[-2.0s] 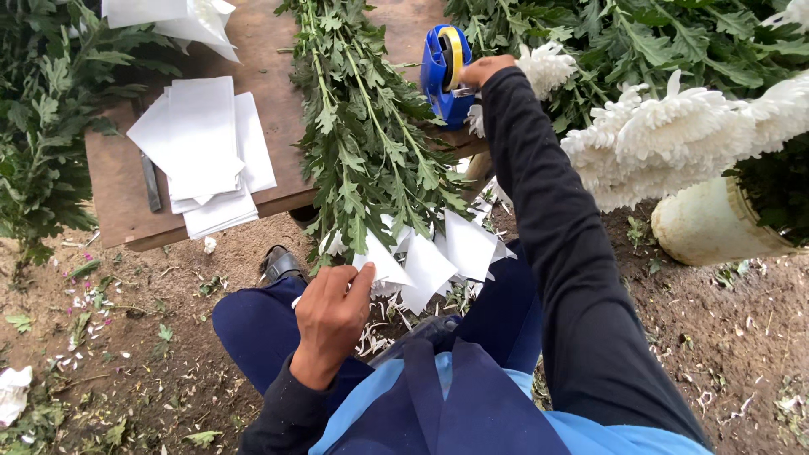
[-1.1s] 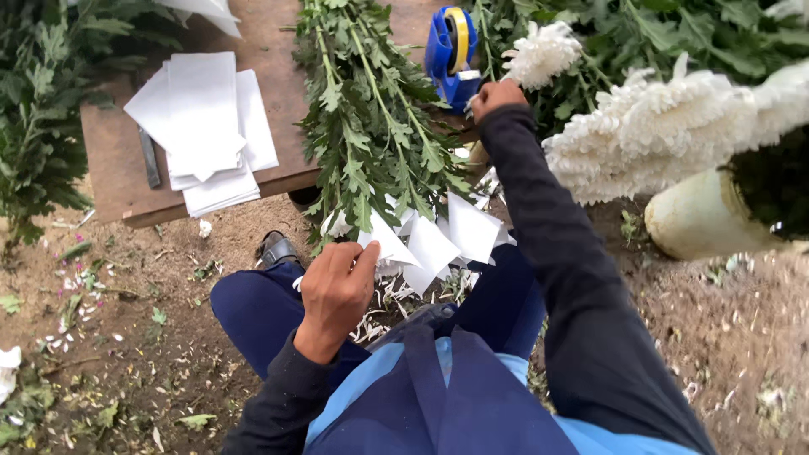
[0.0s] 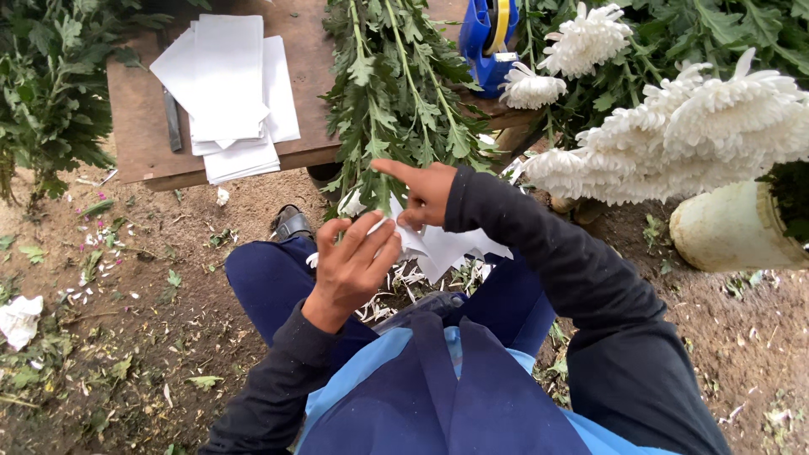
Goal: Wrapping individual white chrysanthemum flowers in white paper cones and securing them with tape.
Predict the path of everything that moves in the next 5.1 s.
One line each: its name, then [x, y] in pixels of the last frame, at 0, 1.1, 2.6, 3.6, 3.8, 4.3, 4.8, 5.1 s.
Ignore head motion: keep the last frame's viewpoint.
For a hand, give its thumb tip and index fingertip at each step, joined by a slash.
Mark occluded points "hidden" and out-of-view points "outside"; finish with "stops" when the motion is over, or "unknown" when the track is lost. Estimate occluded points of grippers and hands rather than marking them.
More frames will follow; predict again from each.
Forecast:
bunch of white chrysanthemums: [398, 107] [384, 103] [335, 69] stops
white paper wrapper: [229, 76] [229, 76] [229, 76] [229, 76] [232, 69] [362, 195] [295, 162] [145, 110]
single white chrysanthemum: hidden [391, 136] [369, 196] stops
left hand: [398, 237]/[401, 244] [357, 90]/[384, 99] [253, 111]/[233, 111] [247, 110]/[224, 107] [233, 102]/[230, 108] [344, 186]/[360, 176] [242, 155]/[250, 151] [148, 170]/[146, 151]
right hand: [402, 224]/[371, 173] [419, 61]/[403, 46] [499, 203]/[502, 185] [495, 211]/[500, 194] [500, 214]/[506, 197] [365, 195]/[364, 166] [360, 139]/[359, 126] [339, 178]/[348, 182]

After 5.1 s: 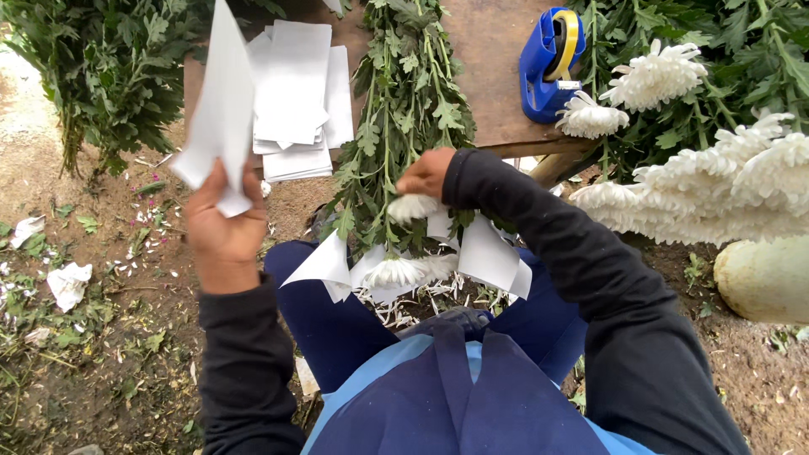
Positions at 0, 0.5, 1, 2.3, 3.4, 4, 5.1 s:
white paper wrapper: [221, 111] [335, 116] [348, 115] [375, 58] [357, 23] [361, 40] [352, 59]
single white chrysanthemum: [412, 206] [421, 158] [422, 171] [459, 99] [456, 82] [454, 98] [440, 90]
left hand: [222, 170]/[221, 151] [379, 106]/[416, 102] [392, 112]/[419, 111] [430, 103]/[438, 69] [413, 63]/[426, 38] [412, 89]/[422, 64] [421, 93]/[429, 69]
right hand: [392, 191]/[397, 195] [428, 108]/[407, 127] [408, 146]/[412, 137] [426, 132]/[414, 140] [429, 127]/[434, 131] [423, 127]/[423, 149] [449, 138]/[428, 135]

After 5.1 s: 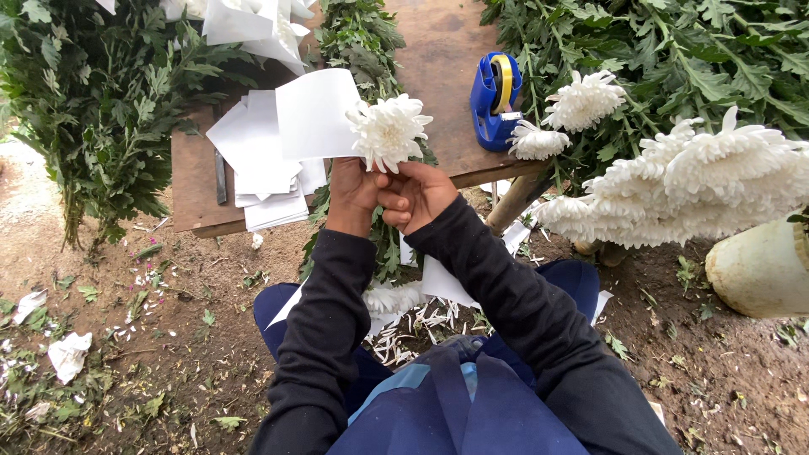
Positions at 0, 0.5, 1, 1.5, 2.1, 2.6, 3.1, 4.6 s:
white paper wrapper: [317, 114] [313, 113] [316, 115] [305, 115] [340, 132] [345, 146] [343, 155] [398, 206]
single white chrysanthemum: [388, 131] [384, 132] [388, 139] [372, 135] [409, 176] [401, 183] [423, 190] [392, 223]
left hand: [371, 136]/[376, 115] [369, 135]/[375, 115] [372, 141]/[376, 120] [368, 133]/[373, 112] [372, 152]/[375, 133] [366, 157]/[380, 143] [343, 168]/[348, 159] [351, 223]/[361, 216]
right hand: [400, 171]/[380, 170] [393, 166]/[382, 175] [390, 170]/[382, 180] [381, 290]/[375, 279] [381, 135]/[375, 134] [444, 159]/[428, 162] [424, 137]/[397, 185] [428, 195]/[434, 163]

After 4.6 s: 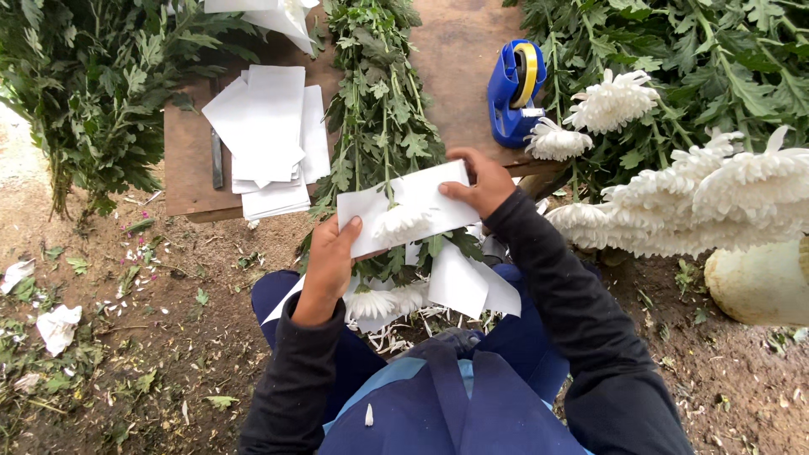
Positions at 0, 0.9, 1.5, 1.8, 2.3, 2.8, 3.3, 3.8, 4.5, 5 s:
bunch of white chrysanthemums: [386, 136] [386, 136] [386, 136] [386, 136] [386, 136] [386, 136] [386, 136] [386, 136] [383, 156] [393, 165]
white paper wrapper: [407, 205] [393, 210] [396, 218] [399, 221] [397, 221] [396, 225] [392, 223] [382, 220] [380, 230] [438, 213]
single white chrysanthemum: [401, 224] [395, 221] [397, 234] [399, 236] [397, 238] [395, 243] [390, 239] [382, 238] [381, 247] [442, 230]
left hand: [357, 222]/[368, 214] [377, 204]/[376, 189] [382, 218]/[387, 218] [383, 219]/[385, 221] [381, 218]/[382, 221] [385, 221]/[379, 229] [383, 224]/[381, 232] [374, 224]/[378, 228] [323, 231]/[308, 259] [388, 224]/[381, 222]
right hand: [440, 195]/[448, 160] [404, 196]/[397, 192] [438, 164]/[436, 167] [551, 80]/[548, 89] [531, 118]/[530, 121] [534, 128]/[530, 133] [395, 208]/[372, 152] [386, 215]/[363, 162] [402, 150]/[423, 112] [407, 157]/[396, 159]

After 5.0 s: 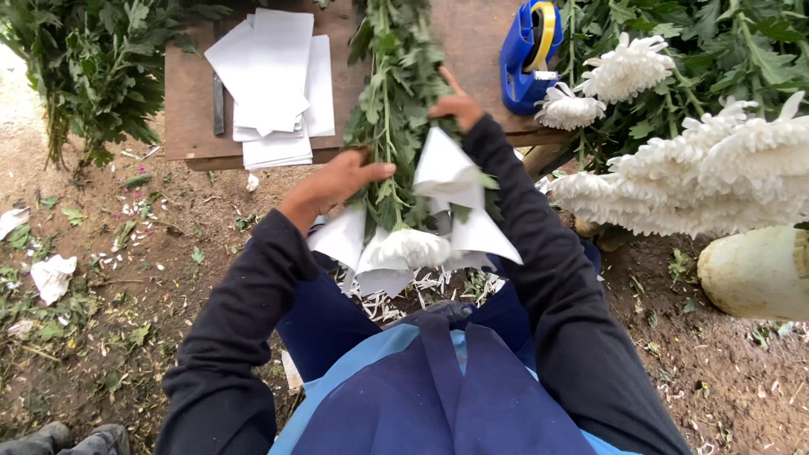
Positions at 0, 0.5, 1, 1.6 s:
white paper wrapper: [445, 167] [498, 186] [474, 185] [474, 185]
single white chrysanthemum: [447, 185] [502, 203] [476, 200] [476, 200]
left hand: [394, 173]/[385, 175] [360, 208]/[355, 182] [283, 142]/[288, 115] [294, 136]/[285, 126]
right hand: [417, 106]/[405, 108] [471, 145]/[487, 87] [539, 221]/[558, 183] [543, 233]/[555, 210]

